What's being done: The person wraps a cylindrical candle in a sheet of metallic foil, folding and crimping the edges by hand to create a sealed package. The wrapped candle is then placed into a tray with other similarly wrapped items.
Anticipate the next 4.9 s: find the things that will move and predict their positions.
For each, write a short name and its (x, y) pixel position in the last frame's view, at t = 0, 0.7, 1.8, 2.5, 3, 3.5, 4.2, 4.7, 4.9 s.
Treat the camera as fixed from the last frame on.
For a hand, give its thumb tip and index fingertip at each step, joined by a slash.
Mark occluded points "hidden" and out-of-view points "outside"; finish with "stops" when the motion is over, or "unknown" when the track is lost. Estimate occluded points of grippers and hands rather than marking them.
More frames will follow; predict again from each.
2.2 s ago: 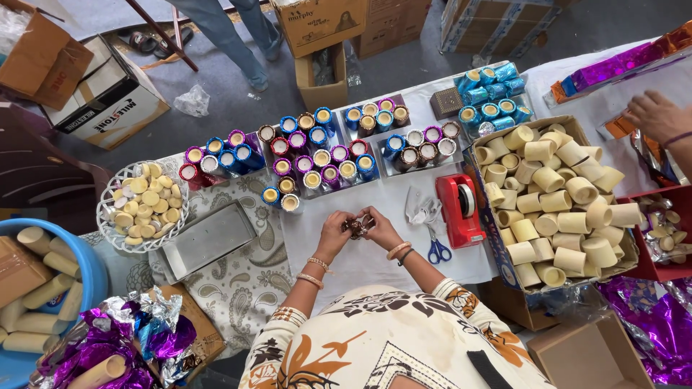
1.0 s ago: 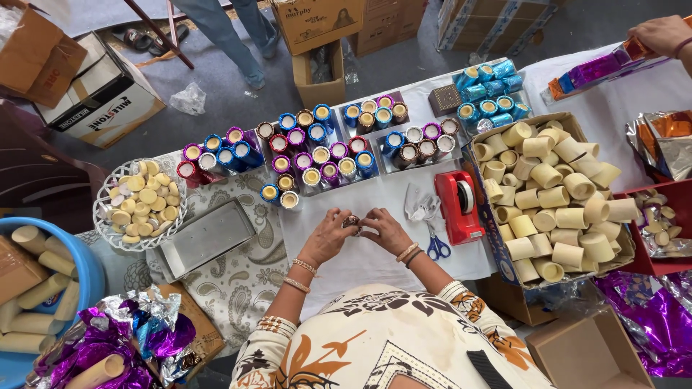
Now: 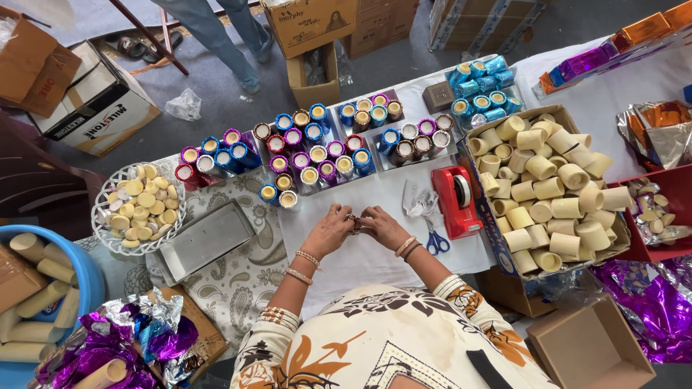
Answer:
piece of clear tape: hidden hidden hidden hidden hidden hidden (475, 210) (479, 229) (481, 230)
right hand: (361, 231)/(357, 223) (360, 230)/(359, 223) (360, 232)/(358, 227) (362, 231)/(363, 223) (366, 224)/(364, 220) (474, 215)/(474, 211) (477, 216)/(481, 216) (480, 229)/(486, 230) (480, 233)/(480, 234)

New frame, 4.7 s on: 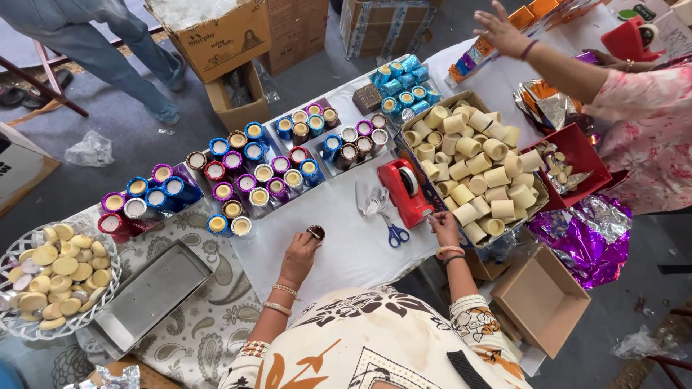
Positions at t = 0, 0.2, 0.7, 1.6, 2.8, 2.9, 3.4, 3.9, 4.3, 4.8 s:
piece of clear tape: (428, 215) (431, 216) (338, 240) (319, 235) hidden hidden hidden hidden hidden hidden
left hand: (320, 244)/(316, 241) (319, 245)/(317, 242) (318, 245)/(314, 243) (317, 249)/(315, 241) (315, 243)/(313, 233) (313, 243)/(311, 235) (304, 243)/(302, 228) (310, 234)/(312, 221) (307, 235)/(310, 229) (318, 240)/(320, 227)
right hand: (429, 216)/(435, 215) (430, 219)/(431, 220) (344, 243)/(344, 243) (322, 242)/(321, 239) (321, 242)/(321, 238) (322, 242)/(322, 237) (327, 233)/(324, 229) (320, 232)/(315, 222) stops

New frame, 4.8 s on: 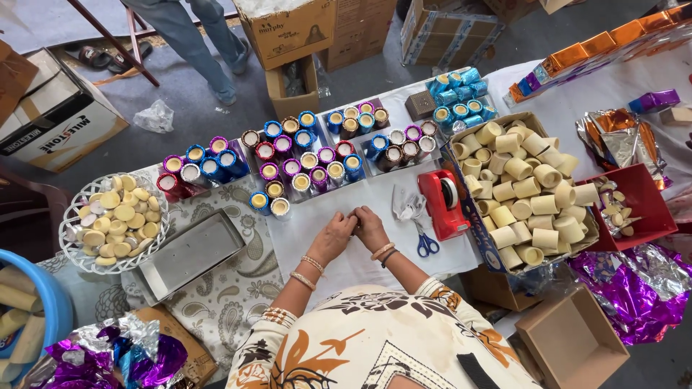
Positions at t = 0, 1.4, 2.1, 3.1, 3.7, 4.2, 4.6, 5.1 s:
left hand: (349, 232)/(355, 219) (342, 239)/(345, 226) (335, 234)/(343, 225) (340, 240)/(344, 221) (344, 238)/(348, 225) (339, 236)/(345, 233) (346, 236)/(348, 224) (346, 226)/(344, 222)
right hand: (352, 226)/(351, 216) (360, 223)/(355, 219) (361, 235)/(350, 221) (360, 232)/(354, 223) (367, 231)/(360, 226) (360, 234)/(357, 228) (363, 224)/(359, 217) (353, 227)/(351, 220)

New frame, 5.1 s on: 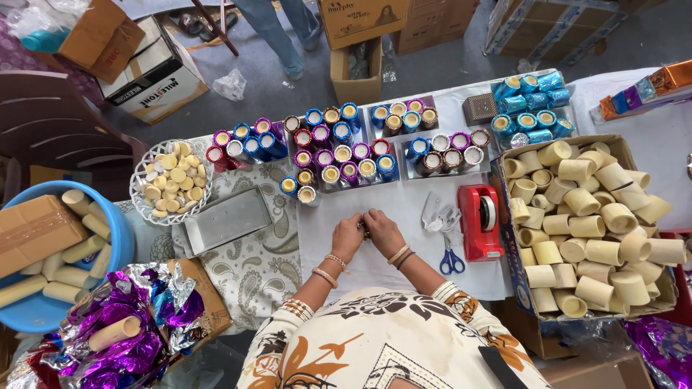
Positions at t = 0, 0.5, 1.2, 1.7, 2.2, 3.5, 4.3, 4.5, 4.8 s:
left hand: (363, 226)/(362, 221) (358, 234)/(356, 221) (353, 238)/(365, 226) (355, 229)/(367, 220) (352, 235)/(365, 223) (361, 223)/(360, 220) stops
right hand: (367, 228)/(367, 222) (377, 225)/(377, 215) (378, 237)/(371, 225) (372, 232)/(370, 225) (372, 232)/(372, 222) (367, 225)/(368, 220) (368, 223)/(367, 217) (370, 222)/(370, 214) (374, 236)/(367, 224)

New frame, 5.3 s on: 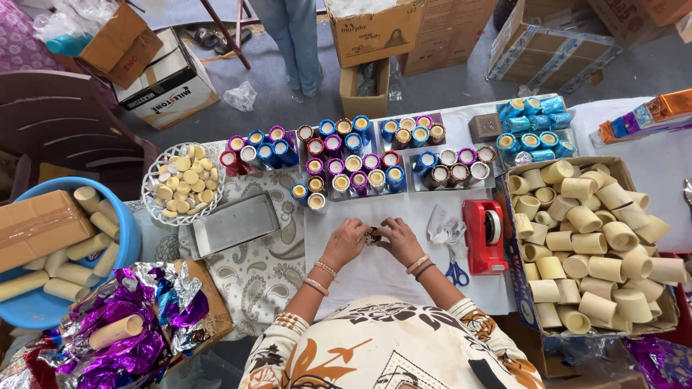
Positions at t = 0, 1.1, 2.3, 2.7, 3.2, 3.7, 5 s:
brown foil-wrapped candle: (372, 234) (371, 231) (377, 222) (380, 221) (377, 227) stops
left hand: (363, 235)/(366, 227) (359, 243)/(365, 237) (356, 242)/(362, 237) (364, 243)/(366, 236) (348, 245)/(360, 233) (353, 245)/(363, 237) (354, 245)/(364, 236)
right hand: (379, 244)/(376, 233) (378, 242)/(375, 236) (368, 225)/(367, 220) (370, 224)/(369, 219) (370, 226)/(368, 219) (371, 226)/(369, 219) (373, 241)/(369, 236)

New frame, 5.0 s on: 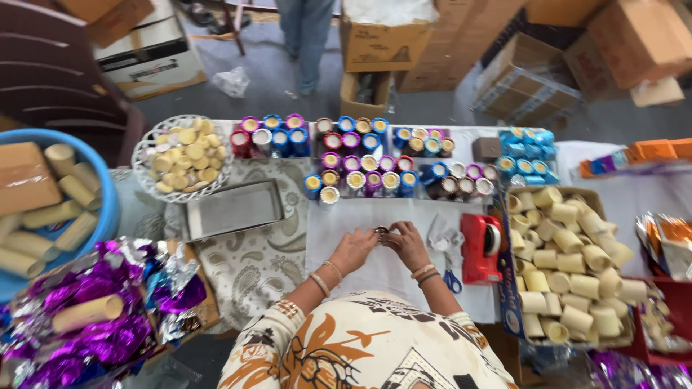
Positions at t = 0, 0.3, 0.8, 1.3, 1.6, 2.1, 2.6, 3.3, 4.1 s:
crumpled white wiping cloth: (444, 237) (444, 237) (444, 237) (445, 233) (443, 229) (400, 205) (408, 225) (442, 240) (448, 234)
small cream wax disc: hidden hidden hidden hidden hidden (374, 217) (392, 222) (384, 229) (386, 231)
left hand: (362, 245)/(373, 238) (360, 246)/(372, 236) (264, 195)/(268, 187) (207, 180)/(198, 175) (210, 176)/(198, 172) (377, 226)/(373, 198) (398, 233)/(396, 207) (385, 240)/(389, 220) (384, 244)/(387, 236)
right hand: (383, 243)/(381, 238) (381, 243)/(380, 237) (399, 249)/(400, 236) (433, 254)/(443, 234) (440, 243)/(445, 234) (410, 228)/(412, 218) (408, 227)/(408, 228) (448, 229)/(445, 234) (393, 245)/(392, 238)

